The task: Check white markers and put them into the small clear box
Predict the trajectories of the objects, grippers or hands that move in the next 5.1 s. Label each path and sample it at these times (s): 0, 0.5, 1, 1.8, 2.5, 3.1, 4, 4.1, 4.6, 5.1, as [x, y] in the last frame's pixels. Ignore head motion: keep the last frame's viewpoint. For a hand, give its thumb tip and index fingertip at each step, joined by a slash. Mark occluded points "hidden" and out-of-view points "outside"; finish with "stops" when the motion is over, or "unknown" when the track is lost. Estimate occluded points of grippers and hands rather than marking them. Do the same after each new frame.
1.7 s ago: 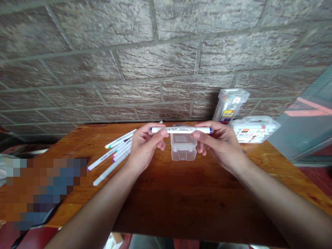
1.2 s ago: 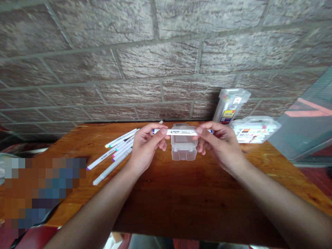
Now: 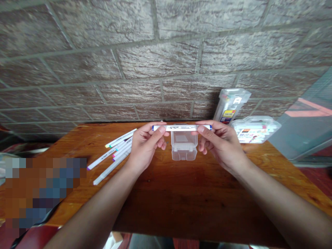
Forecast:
left hand: [168, 128]/[166, 124] [167, 129]/[167, 127] [164, 127]/[167, 126] [166, 128]/[166, 126] [160, 124]/[165, 121] [158, 127]/[163, 122] [156, 126]/[163, 122] stops
right hand: [198, 128]/[196, 125] [198, 127]/[197, 128] [202, 122]/[199, 127] [198, 127]/[198, 126] [203, 121]/[198, 122] [206, 125]/[201, 122] [208, 124]/[201, 122] stops

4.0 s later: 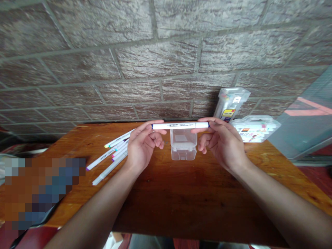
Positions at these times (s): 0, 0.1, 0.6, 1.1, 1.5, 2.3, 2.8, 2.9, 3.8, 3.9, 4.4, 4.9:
left hand: [155, 125]/[162, 121] [155, 125]/[162, 121] [154, 125]/[161, 121] [153, 125]/[161, 121] [154, 125]/[161, 122] [156, 125]/[161, 123] [161, 126]/[163, 123] [164, 128]/[163, 122] [165, 128]/[165, 126] [163, 126]/[164, 125] [156, 123]/[162, 123] [159, 128]/[163, 124]
right hand: [207, 123]/[201, 121] [207, 123]/[201, 121] [207, 122]/[200, 121] [207, 121]/[200, 121] [207, 121]/[200, 122] [207, 121]/[201, 123] [200, 123]/[197, 125] [198, 124]/[197, 126] [194, 129]/[195, 133] [196, 126]/[196, 133] [199, 123]/[196, 137] [196, 127]/[196, 127]

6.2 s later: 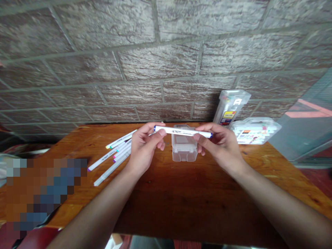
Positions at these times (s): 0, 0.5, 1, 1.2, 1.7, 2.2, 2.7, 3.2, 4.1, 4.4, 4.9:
right hand: [191, 137]/[195, 132] [190, 140]/[193, 136] [190, 141]/[192, 137] [189, 141]/[192, 137] [189, 142]/[190, 138] [189, 143]/[190, 139] stops

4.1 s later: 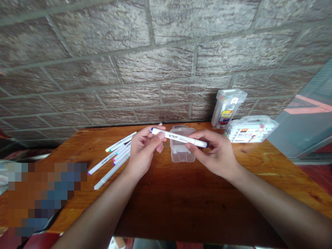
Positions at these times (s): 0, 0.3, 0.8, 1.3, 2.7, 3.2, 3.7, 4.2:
white marker with blue ends: [179, 138] [179, 138] [179, 138] [179, 138] [178, 139] [179, 139] [177, 140] [181, 154]
left hand: [165, 134]/[165, 129] [165, 134]/[165, 128] [165, 134]/[165, 129] [165, 134]/[165, 128] [165, 135]/[168, 129] [173, 145]/[175, 133] [174, 146]/[175, 134] [188, 164]/[182, 151]
right hand: [188, 145]/[188, 141] [187, 145]/[187, 140] [187, 145]/[188, 141] [188, 145]/[188, 141] [188, 147]/[187, 143] [189, 144]/[187, 138] [191, 144]/[185, 136] [188, 150]/[182, 145]

